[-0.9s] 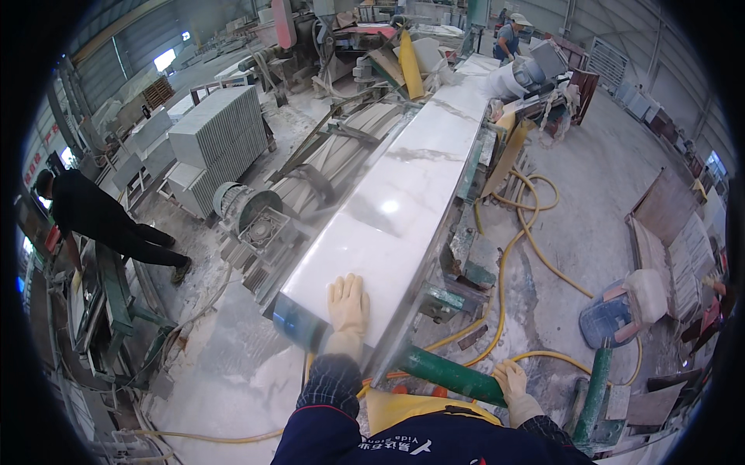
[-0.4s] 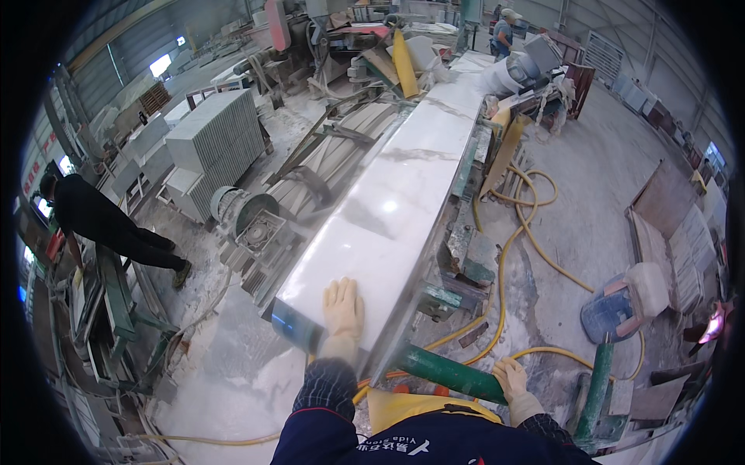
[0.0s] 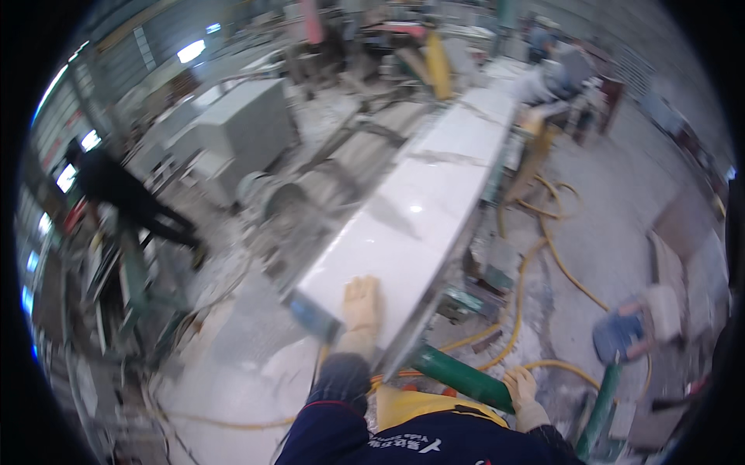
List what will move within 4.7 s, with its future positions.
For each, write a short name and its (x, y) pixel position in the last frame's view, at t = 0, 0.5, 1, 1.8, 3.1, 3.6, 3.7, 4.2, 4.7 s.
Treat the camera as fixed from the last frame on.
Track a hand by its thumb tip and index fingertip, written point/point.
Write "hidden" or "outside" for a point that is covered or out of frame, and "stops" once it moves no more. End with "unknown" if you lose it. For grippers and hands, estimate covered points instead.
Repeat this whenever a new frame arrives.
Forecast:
white square marble tile: (365, 276) (368, 279) (367, 281) (365, 284) (358, 290) (358, 294) (358, 295) (383, 316) (552, 461)
left hand: (379, 296)/(375, 280) (382, 297)/(377, 283) (379, 300)/(374, 284) (376, 305)/(371, 289) (365, 317)/(360, 298) (361, 323)/(355, 305) (348, 326)/(337, 310) (374, 330)/(365, 313) (548, 427)/(545, 419)
right hand: (516, 372)/(516, 367) (521, 365)/(518, 362) (518, 364)/(517, 365) (520, 365)/(518, 362) (469, 310)/(462, 301) (399, 289)/(392, 286) (393, 291)/(388, 287) (415, 356)/(413, 339) outside

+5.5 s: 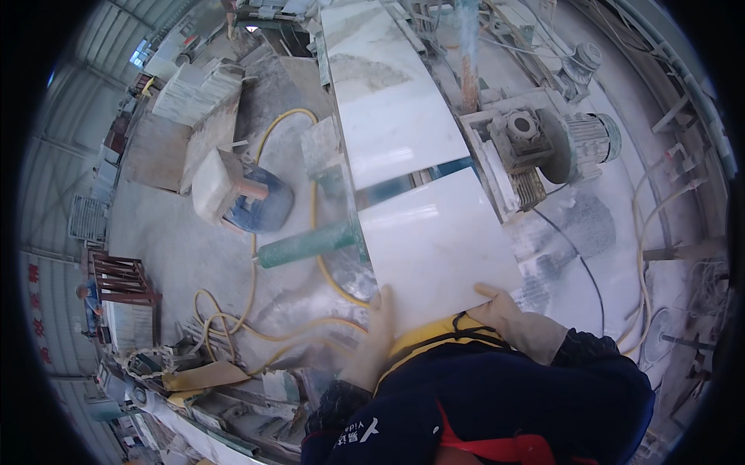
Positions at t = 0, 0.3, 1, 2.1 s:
white square marble tile: (438, 249) (433, 236) (432, 225) (432, 219)
left hand: (390, 289)/(392, 287) (382, 269)/(388, 271) (378, 254)/(384, 256) (379, 266)/(382, 261)
right hand: (476, 285)/(461, 281) (472, 273)/(455, 271) (468, 261)/(451, 259) (459, 263)/(452, 257)

